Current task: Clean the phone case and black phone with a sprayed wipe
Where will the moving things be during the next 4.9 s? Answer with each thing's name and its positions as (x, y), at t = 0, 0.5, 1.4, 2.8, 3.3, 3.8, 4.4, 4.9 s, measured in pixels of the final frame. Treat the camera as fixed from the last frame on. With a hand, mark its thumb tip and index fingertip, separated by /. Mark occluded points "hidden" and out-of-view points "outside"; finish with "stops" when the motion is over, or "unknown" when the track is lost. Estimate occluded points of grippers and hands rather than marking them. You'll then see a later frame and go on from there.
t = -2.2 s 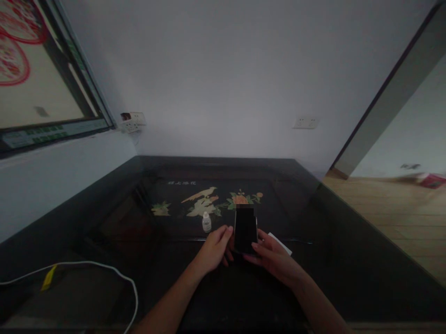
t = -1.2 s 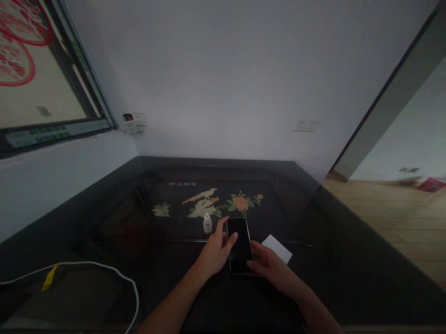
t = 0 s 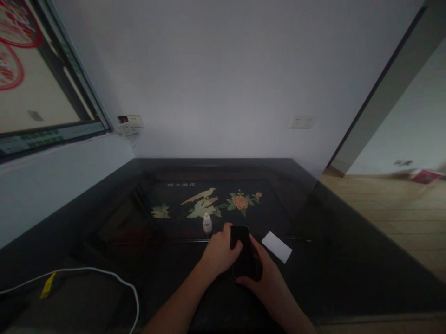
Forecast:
white wipe: (277, 247) (277, 247) (267, 237) (276, 242) stops
left hand: (238, 240)/(233, 226) (238, 240)/(232, 226) (233, 236)/(231, 230) (253, 240)/(236, 227) stops
right hand: (243, 278)/(250, 238) (243, 279)/(248, 241) (267, 248)/(262, 235) (267, 204)/(262, 211) (265, 205)/(260, 212) stops

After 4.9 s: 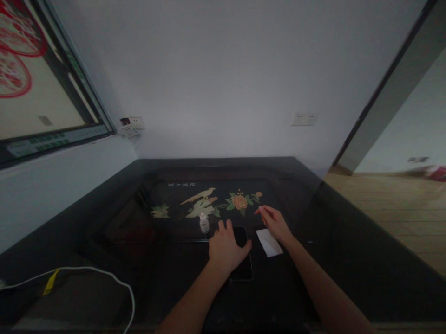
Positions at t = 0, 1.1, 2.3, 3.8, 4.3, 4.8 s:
black smartphone: (242, 257) (242, 257) (242, 239) (241, 234) (246, 230) (242, 227)
clear patterned phone case: hidden (242, 259) (242, 241) (241, 236) (246, 231) (240, 227)
left hand: (249, 240)/(231, 226) (249, 243)/(234, 225) (234, 218)/(234, 213) (222, 212)/(229, 222) (229, 212)/(231, 219) (234, 216)/(230, 220)
right hand: (260, 208)/(256, 215) (251, 215)/(247, 219) (241, 222)/(239, 229) (241, 232)/(235, 228) (246, 222)/(250, 217) (236, 223)/(239, 213)

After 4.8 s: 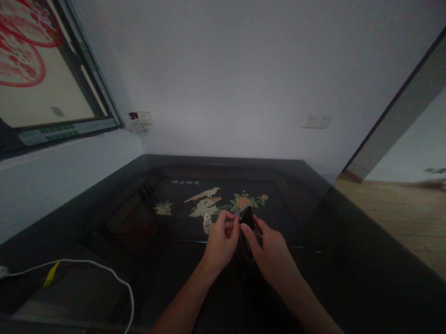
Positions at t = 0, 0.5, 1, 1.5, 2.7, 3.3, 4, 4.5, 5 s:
black smartphone: (249, 232) (248, 227) (253, 232) (252, 229) (261, 227) (264, 227) (259, 247) (258, 253) (263, 255)
clear patterned phone case: (247, 232) (246, 227) (249, 234) (249, 231) (249, 232) (236, 251) (231, 262) (232, 264) (226, 241)
left hand: (240, 220)/(236, 223) (248, 230)/(246, 223) (260, 241)/(257, 215) (259, 235)/(253, 214) (263, 240)/(247, 214) (228, 212)/(238, 211) (241, 233)/(234, 224) (237, 231)/(237, 224) (254, 289)/(254, 216)
right hand: (243, 227)/(246, 217) (250, 225)/(242, 227) (256, 230)/(252, 241) (259, 230)/(257, 244) (268, 222)/(265, 233) (274, 208)/(269, 214) (267, 220)/(263, 228) (262, 226)/(258, 234) (266, 224)/(260, 230)

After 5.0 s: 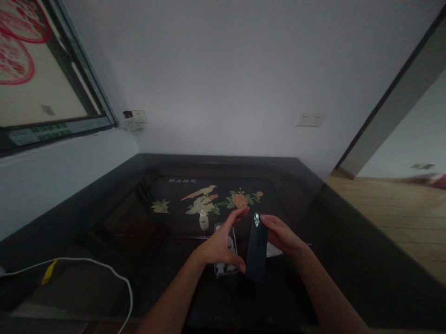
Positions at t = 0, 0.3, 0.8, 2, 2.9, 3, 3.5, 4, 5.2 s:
black smartphone: (256, 248) (255, 247) (253, 248) (251, 246) (254, 250) (254, 251) (255, 251) (247, 243) (247, 243)
left hand: (247, 277)/(248, 211) (260, 321)/(249, 208) (268, 303)/(260, 218) (258, 284)/(263, 222) (257, 284)/(260, 226) (257, 285)/(259, 225) (257, 285)/(259, 226) (255, 288)/(257, 225) (208, 227)/(202, 216)
right hand: (259, 219)/(254, 224) (257, 219)/(251, 222) (253, 222)/(244, 225) (250, 227)/(247, 222) (252, 224)/(249, 222) (256, 222)/(253, 220) (257, 221)/(255, 222) (257, 222)/(254, 223) (218, 219)/(220, 214)

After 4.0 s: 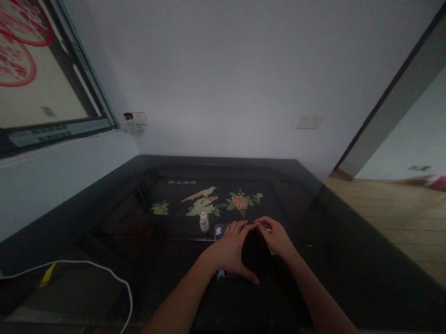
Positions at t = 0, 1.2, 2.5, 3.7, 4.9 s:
left hand: (256, 290)/(257, 226) (209, 229)/(203, 218) (207, 229)/(204, 223) stops
right hand: (258, 224)/(255, 224) (219, 221)/(221, 216) (203, 222)/(203, 215) (203, 222)/(203, 208) (206, 221)/(203, 209)

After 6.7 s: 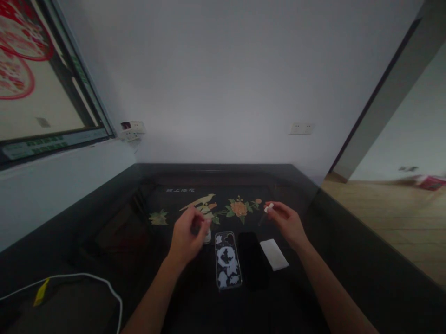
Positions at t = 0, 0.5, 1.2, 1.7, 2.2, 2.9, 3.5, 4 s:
white spray nozzle with tube: (268, 209) (280, 223) (273, 231) (275, 225) (262, 221) (209, 212) (204, 223) (205, 223)
left hand: (208, 220)/(205, 223) (305, 323)/(283, 273) (298, 307)/(283, 272) (261, 245)/(258, 242) (213, 241)/(208, 224) (209, 237)/(204, 233) (208, 237)/(212, 226) (208, 238)/(209, 230)
right hand: (267, 208)/(267, 205) (281, 220)/(277, 216) (274, 226)/(272, 228) (277, 221)/(275, 220) (262, 219)/(263, 217) (208, 214)/(207, 212) (201, 228)/(202, 225) (203, 227)/(204, 226)

